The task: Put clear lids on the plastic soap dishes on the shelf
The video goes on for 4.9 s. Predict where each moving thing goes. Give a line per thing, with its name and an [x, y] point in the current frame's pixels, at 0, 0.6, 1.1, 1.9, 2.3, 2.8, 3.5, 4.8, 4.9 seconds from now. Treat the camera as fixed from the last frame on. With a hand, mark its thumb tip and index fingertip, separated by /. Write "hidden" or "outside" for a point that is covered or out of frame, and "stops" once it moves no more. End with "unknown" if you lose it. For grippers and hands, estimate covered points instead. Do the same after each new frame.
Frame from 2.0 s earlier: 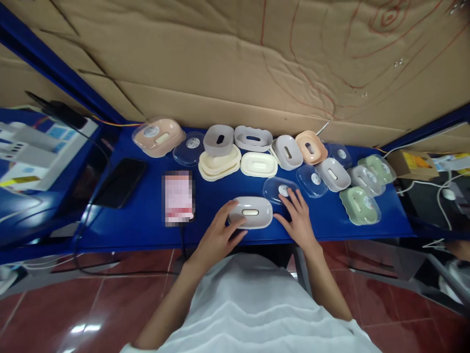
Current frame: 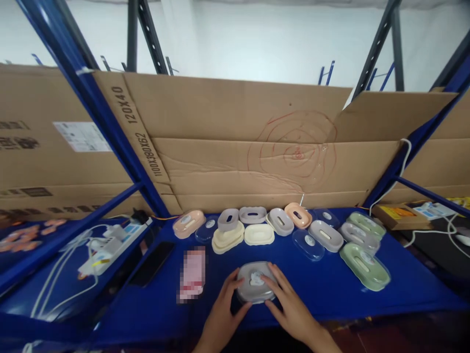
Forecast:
gray scalloped soap dish: [256, 284] [254, 284] [196, 221] [187, 218] stops
clear lid with sticker: [256, 279] [255, 277] [195, 216] [187, 214] stops
gray slotted soap dish insert: [253, 215] [253, 215] [253, 215] [253, 215] [253, 215] [253, 215] [257, 211] [271, 264] [258, 268]
cream soap dish tray: [228, 234] [228, 234] [228, 234] [228, 234] [232, 240] [255, 279] [254, 274] [250, 277] [246, 280]
left hand: [245, 299]/[244, 280] [247, 299]/[243, 279] [198, 231]/[181, 225] [215, 238]/[213, 228] [229, 253]/[235, 245] [248, 301]/[254, 293] [247, 291]/[248, 288] [246, 292]/[244, 269] [245, 292]/[245, 268]
right hand: [268, 299]/[260, 276] [268, 300]/[261, 275] [279, 288]/[274, 267] [273, 293]/[265, 283] [271, 298]/[263, 283] [274, 270]/[265, 253] [265, 219]/[263, 218] [287, 282]/[274, 269] [271, 288]/[256, 279]

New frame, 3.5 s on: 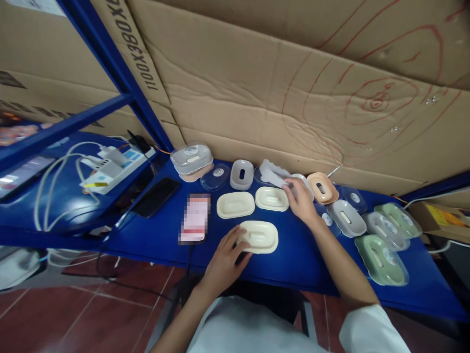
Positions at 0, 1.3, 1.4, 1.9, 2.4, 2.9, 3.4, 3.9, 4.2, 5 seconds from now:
gray slotted soap dish insert: [275, 174] [278, 235] [263, 235] [254, 231] [254, 234] [256, 236] [258, 236] [257, 242] [258, 241] [252, 245]
clear lid with sticker: [264, 176] [264, 176] [264, 176] [264, 176] [266, 178] [282, 215] [299, 232] [256, 238] [256, 237] [251, 241]
cream soap dish tray: [258, 236] [253, 238] [249, 240] [251, 243] hidden hidden hidden hidden hidden hidden
left hand: [248, 252]/[250, 250] [247, 252]/[250, 232] [246, 251]/[251, 232] [246, 248]/[247, 236] [247, 250]/[249, 238] [248, 252]/[250, 240] [250, 254]/[251, 242] [249, 255]/[249, 231] [250, 255]/[250, 230] [247, 261]/[244, 239]
right hand: [285, 187]/[281, 183] [294, 258]/[283, 243] [275, 258]/[261, 247] [268, 251]/[249, 243] [274, 190]/[269, 186] [305, 205]/[296, 202] [301, 255]/[303, 235] [268, 258]/[256, 243] [269, 256]/[258, 242] [262, 201]/[254, 191]

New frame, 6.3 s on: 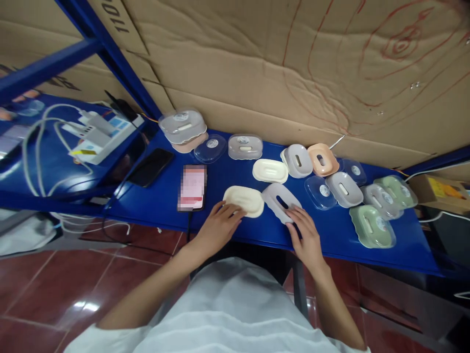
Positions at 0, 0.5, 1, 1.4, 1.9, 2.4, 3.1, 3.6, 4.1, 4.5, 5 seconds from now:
gray slotted soap dish insert: [281, 202] [251, 209] [250, 209] [256, 209] [251, 212] [251, 212] [254, 210] [250, 206] [226, 164] stops
gray slotted soap dish insert: [298, 160] [298, 160] [298, 160] [298, 160] [298, 160] [298, 160] [298, 160] [298, 160] [298, 160] [298, 160] [293, 201]
clear lid with sticker: [209, 148] [209, 148] [214, 146] [256, 204] [251, 208] [252, 208] [255, 206] [251, 203] [227, 161] stops
clear lid with sticker: [321, 192] [321, 192] [321, 192] [321, 192] [321, 192] [321, 192] [321, 192] [321, 192] [276, 205] [244, 213] [230, 191]
left hand: [238, 217]/[247, 212] [238, 218]/[245, 210] [220, 153]/[216, 142] [244, 213]/[251, 203] [241, 226]/[245, 214] [241, 226]/[244, 216] [245, 225]/[251, 206] [241, 216]/[246, 202] [251, 211]/[258, 193] [244, 227]/[248, 211] [241, 214]/[254, 200]
right hand: [288, 226]/[283, 213] [259, 232]/[253, 221] [262, 231]/[256, 220] [265, 228]/[277, 205] [263, 231]/[257, 213] [262, 231]/[255, 214] [263, 228]/[262, 215] [269, 225]/[268, 207] [283, 224]/[276, 213] [294, 175]/[300, 163] [302, 224]/[297, 211]

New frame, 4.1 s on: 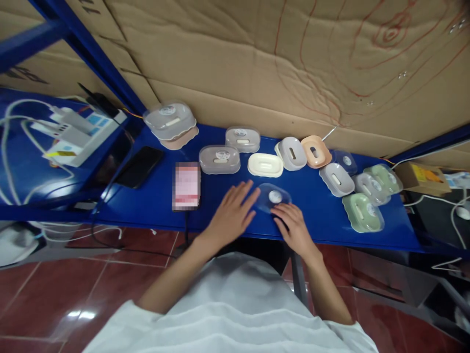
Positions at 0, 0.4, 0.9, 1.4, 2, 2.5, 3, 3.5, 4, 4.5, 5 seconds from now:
gray slotted soap dish insert: [292, 153] [292, 153] [289, 194] [304, 194] [269, 205] [272, 203] [264, 205] [265, 204] [260, 199] [257, 164] [254, 163]
clear lid with sticker: [272, 198] [242, 208] [226, 187] [226, 196] [226, 196] [232, 197] [263, 200] [266, 200] [261, 195] [258, 160] [255, 160]
cream soap dish tray: [265, 165] [265, 165] [265, 165] [266, 190] [268, 216] [264, 214] hidden hidden hidden hidden hidden
cream soap dish tray: hidden hidden [287, 157] [287, 157] [287, 157] [287, 157] [287, 157] [287, 157] [287, 157] [287, 157] [286, 185]
left hand: [249, 206]/[254, 187] [242, 222]/[245, 206] [238, 210]/[250, 195] [259, 205]/[272, 196] [255, 219]/[261, 212] [228, 211]/[233, 196] [251, 217]/[260, 207] [256, 218]/[266, 210] [253, 213]/[260, 204] [239, 193]/[235, 175] [259, 203]/[265, 187]
right hand: [280, 216]/[273, 206] [289, 168]/[294, 156] [298, 215]/[293, 203] [306, 213]/[306, 202] [278, 222]/[270, 212] [281, 222]/[276, 210] [274, 221]/[282, 200] [277, 219]/[279, 203] [274, 213]/[272, 196] [272, 178]/[271, 162] [286, 195]/[284, 192]

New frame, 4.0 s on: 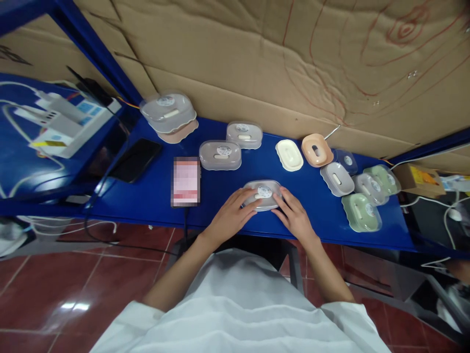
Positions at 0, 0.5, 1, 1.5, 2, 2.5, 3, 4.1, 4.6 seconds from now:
gray slotted soap dish insert: [262, 197] [259, 161] stops
peach slotted soap dish insert: [316, 150] [316, 150] [316, 150] [307, 162] [301, 179] [265, 201] [263, 200] [260, 199] [257, 199]
clear lid with sticker: [263, 193] [260, 157] stops
clear lid with sticker: hidden hidden hidden [324, 152] [324, 152] [324, 152] [323, 152] [281, 186] [258, 195]
cream soap dish tray: [289, 155] [289, 155] [289, 183] [279, 209] [265, 204] [263, 215] hidden hidden hidden
left hand: [254, 211]/[262, 202] [241, 190]/[237, 171] [261, 201]/[267, 184] [272, 225]/[280, 223] [255, 218]/[259, 209] [251, 214]/[258, 205] [251, 214]/[256, 208] [249, 213]/[252, 195] [249, 211]/[247, 192]
right hand: [275, 211]/[275, 194] [274, 176]/[274, 159] [288, 194]/[286, 190] [318, 171]/[313, 169] [300, 196]/[299, 185] [269, 221]/[262, 208] [309, 164]/[311, 154] [287, 203]/[287, 183] [266, 216]/[260, 199]

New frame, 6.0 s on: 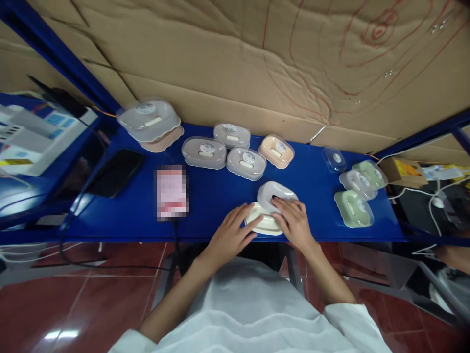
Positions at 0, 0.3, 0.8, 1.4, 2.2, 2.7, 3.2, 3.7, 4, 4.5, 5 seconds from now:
gray slotted soap dish insert: [276, 196] [294, 190] [294, 190] [255, 208] [257, 206] [261, 205] [303, 161] stops
green slotted soap dish insert: [353, 209] [353, 209] [353, 209] [353, 209] [353, 209] [353, 209] [353, 209] [291, 212] [263, 219] [260, 210] [290, 199]
clear lid with sticker: [334, 160] [334, 160] [313, 165] [308, 171] [258, 201] [263, 201] [305, 158] stops
clear lid with sticker: [358, 207] [358, 207] [358, 207] [358, 207] [358, 207] [358, 207] [358, 207] [293, 208] [288, 182] [289, 178] [289, 178]
cream soap dish tray: [264, 220] [252, 214] [237, 205] [254, 221] hidden hidden hidden hidden hidden hidden hidden
cream soap dish tray: hidden hidden hidden hidden hidden hidden hidden hidden hidden [260, 225] [253, 217]
left hand: [254, 233]/[261, 220] [242, 228]/[243, 225] [232, 220]/[235, 216] [246, 226]/[253, 212] [251, 222]/[247, 191] [249, 222]/[247, 195] [246, 219]/[248, 199] [258, 232]/[266, 215] [255, 234]/[261, 223] [256, 228]/[257, 212] [241, 229]/[243, 224]
right hand: [276, 215]/[269, 201] [307, 189]/[308, 175] [309, 180]/[308, 169] [263, 230]/[255, 216] [270, 220]/[263, 204] [271, 222]/[263, 208] [314, 179]/[328, 162] [298, 222]/[302, 202] [286, 200]/[286, 183] [268, 229]/[264, 214] [292, 215]/[291, 205]

